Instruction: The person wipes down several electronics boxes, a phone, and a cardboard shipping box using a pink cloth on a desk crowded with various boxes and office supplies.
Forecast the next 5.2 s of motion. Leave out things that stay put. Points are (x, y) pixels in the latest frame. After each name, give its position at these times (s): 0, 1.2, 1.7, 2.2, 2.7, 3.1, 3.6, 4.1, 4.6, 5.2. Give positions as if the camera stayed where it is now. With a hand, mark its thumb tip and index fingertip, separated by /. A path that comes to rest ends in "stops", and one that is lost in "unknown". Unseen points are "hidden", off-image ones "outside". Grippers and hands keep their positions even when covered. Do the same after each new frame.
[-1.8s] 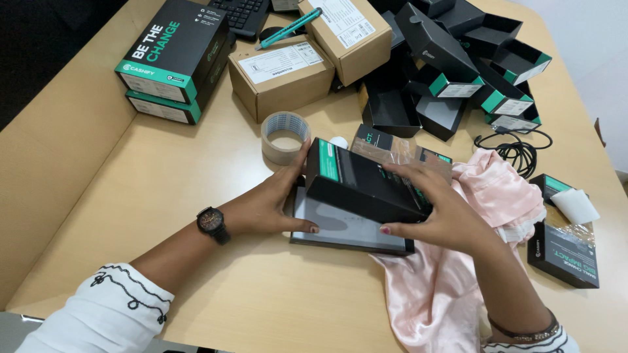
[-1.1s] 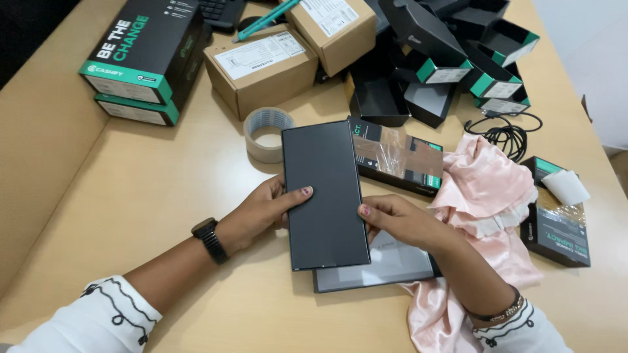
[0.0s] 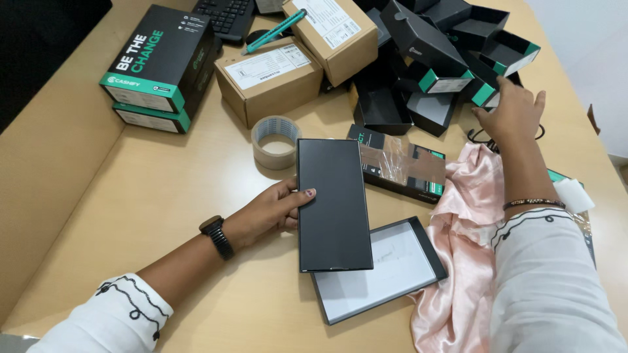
black box base: (334, 204) (326, 206) (300, 173) (303, 191) (250, 248) (264, 223) stops
black and teal 'Be the Change' box lid: (481, 82) (401, 188) (390, 165) (417, 143) (504, 121) (424, 135) (345, 217) (299, 142) (403, 79) (436, 136)
pink satin cloth: (466, 245) (466, 245) (466, 245) (466, 245) (466, 245) (466, 245) (466, 245) (480, 243) (614, 138) (490, 119)
left hand: (312, 190)/(318, 191) (311, 196)/(316, 177) (287, 164)/(292, 153) (284, 163)/(288, 158) (272, 201)/(278, 193) (316, 210)/(307, 162) (318, 260)/(326, 244) (298, 203)/(289, 164) (414, 19)/(409, 35) (476, 58)/(478, 94)
right hand: (477, 108)/(498, 82) (407, 225)/(402, 148) (406, 206)/(400, 140) (426, 171)/(438, 121) (577, 137)/(474, 110) (483, 144)/(423, 140) (387, 196)/(352, 205) (452, 304)/(456, 274) outside (515, 59)/(529, 25)

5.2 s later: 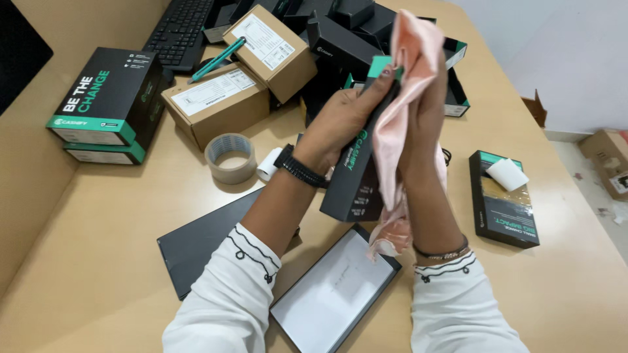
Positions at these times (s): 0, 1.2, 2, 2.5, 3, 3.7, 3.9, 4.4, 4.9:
black and teal 'Be the Change' box lid: (363, 147) (357, 120) (356, 82) (331, 72) (355, 141) (311, 65) (335, 51) (329, 103) (342, 105)
pink satin cloth: (404, 127) (430, 141) (405, 187) (385, 188) (410, 184) (358, 172) (336, 177) (375, 156) (371, 190)
left hand: (385, 77)/(398, 107) (318, 61)/(344, 59) (328, 40)/(324, 26) (215, 40)/(264, 13) (343, 153)/(316, 117) (279, 14)/(300, 32) (335, 52)/(301, 11) (325, 40)/(354, 52) (342, 51)/(374, 82)
right hand: (419, 75)/(427, 46) (383, 113)/(401, 84) (388, 93)/(416, 60) (327, 154)/(335, 132) (425, 104)/(411, 72) (363, 119)/(347, 107) (342, 135)/(329, 122) (386, 95)/(396, 93) (345, 128)/(348, 114)

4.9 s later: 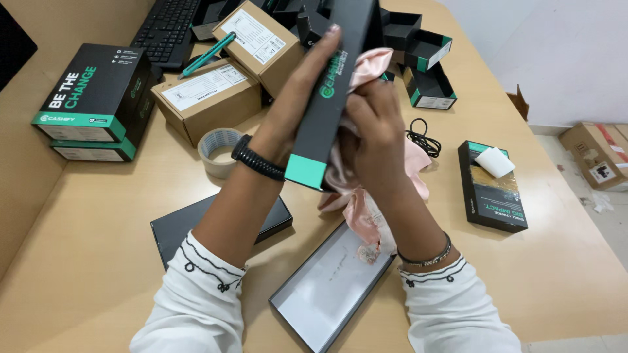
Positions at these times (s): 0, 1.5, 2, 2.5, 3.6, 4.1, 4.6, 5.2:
black box base: (211, 226) (211, 226) (211, 226) (211, 226) (211, 226) (211, 226) (211, 226) (190, 230)
black and teal 'Be the Change' box lid: (336, 90) (369, 100) (365, 99) (362, 88) (327, 77) (342, 79) (230, 195) (198, 251)
pink satin cloth: (365, 172) (428, 154) (408, 171) (350, 198) (387, 192) stops
left hand: (336, 36)/(367, 67) (379, 124)/(384, 49) (369, 139)/(381, 62) (341, 113)/(348, 33) (255, 21)/(342, 15) (236, 35)/(268, 5) (151, 176)/(163, 195) (183, 171)/(212, 192)
right hand: (338, 114)/(341, 99) (445, 76)/(428, 59) (442, 93)/(423, 62) (373, 139)/(353, 118) (391, 88)/(355, 92) (389, 147)/(313, 111) (272, 229)/(237, 170) (250, 275)/(201, 230)

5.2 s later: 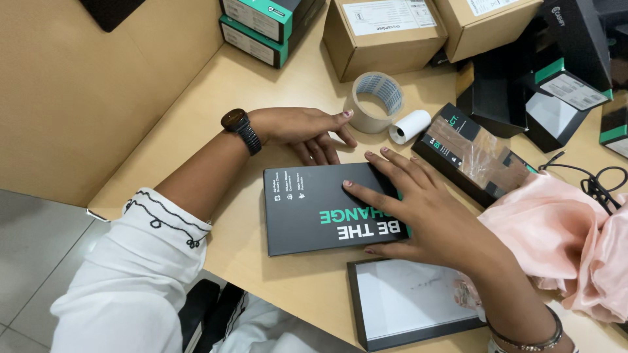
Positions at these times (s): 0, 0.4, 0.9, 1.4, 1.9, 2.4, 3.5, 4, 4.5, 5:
black box base: (405, 205) (395, 205) (381, 205) (399, 183) outside hidden hidden hidden hidden hidden
black and teal 'Be the Change' box lid: (339, 208) (351, 191) (375, 180) (384, 162) outside outside outside stops
shallow black box with white interior: (417, 299) (417, 299) (417, 299) (417, 299) (417, 299) (417, 299) (417, 299) (417, 299) (378, 251) (403, 193)
pink satin cloth: (559, 240) (559, 240) (559, 240) (559, 240) (559, 240) (559, 240) (559, 240) (559, 240) (531, 236) (610, 222)
left hand: (348, 113)/(350, 144) (355, 146)/(351, 142) (356, 193)/(376, 143) (352, 180)/(388, 147) (333, 16)/outside (277, 21)/outside (317, 45)/(321, 15) (437, 263)/(466, 231) (386, 228)/(397, 215) (396, 201)/(401, 193)
right hand: (373, 255)/(349, 188) (372, 239)/(355, 170) (400, 222)/(399, 150) (397, 213)/(407, 149) (409, 2)/outside outside (492, 217)/(503, 164) (555, 306)/(588, 242) (523, 248)/(569, 186) outside

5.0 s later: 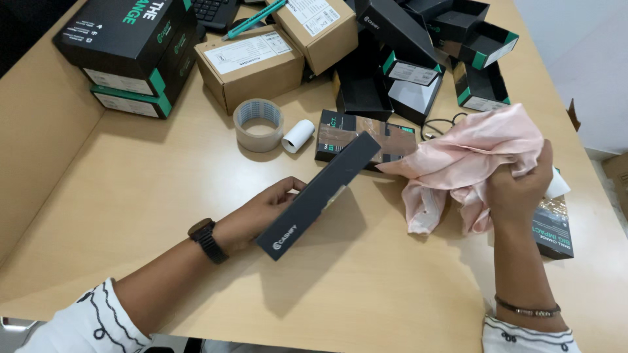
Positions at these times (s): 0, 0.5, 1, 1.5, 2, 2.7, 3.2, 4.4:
shallow black box with white interior: (319, 196) (302, 223) (304, 218) (318, 218) (327, 213) (386, 181) (373, 192) (378, 185)
pink satin cloth: (471, 165) (360, 204) (364, 198) (383, 193) (396, 186) (455, 172) (416, 185) (432, 183)
left hand: (302, 204)/(308, 196) (308, 215)/(326, 219) (328, 195)/(345, 202) (338, 196)/(359, 205) (340, 192)/(365, 205) (335, 191)/(359, 179) (347, 234)/(351, 224) (351, 226)/(351, 220)
right hand: (501, 150)/(511, 143) (334, 267)/(332, 235) (332, 261)/(326, 231) (348, 231)/(346, 194) (355, 214)/(378, 169) (441, 161)/(454, 140) (383, 212)/(400, 187) (426, 183)/(444, 144)

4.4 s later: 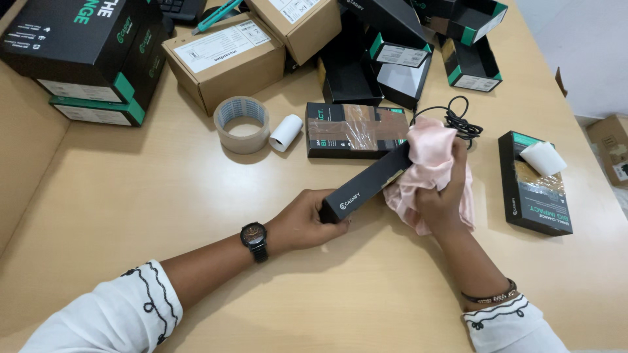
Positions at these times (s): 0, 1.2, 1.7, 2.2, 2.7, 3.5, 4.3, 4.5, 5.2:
shallow black box with white interior: (373, 182) (387, 161) (345, 174) (356, 192) (338, 172) (355, 219) (362, 206) (358, 203) (376, 219)
pink satin cloth: (429, 176) (398, 231) (385, 223) (422, 184) (396, 205) (427, 181) (404, 246) (392, 254) (396, 248)
left hand: (348, 227)/(347, 221) (363, 227)/(336, 150) (317, 176)/(350, 178) (341, 183)/(366, 206) (312, 158)/(350, 179) (347, 195)/(367, 213) (347, 198)/(367, 209) (343, 195)/(358, 219) (362, 221)/(380, 199)
right hand: (422, 177)/(439, 134) (392, 203)/(389, 176) (359, 266)/(348, 226) (408, 176)/(409, 160) (381, 227)/(394, 191) (383, 213)/(373, 188) (356, 284)/(342, 262) (369, 281)/(349, 262) (384, 249)/(377, 210)

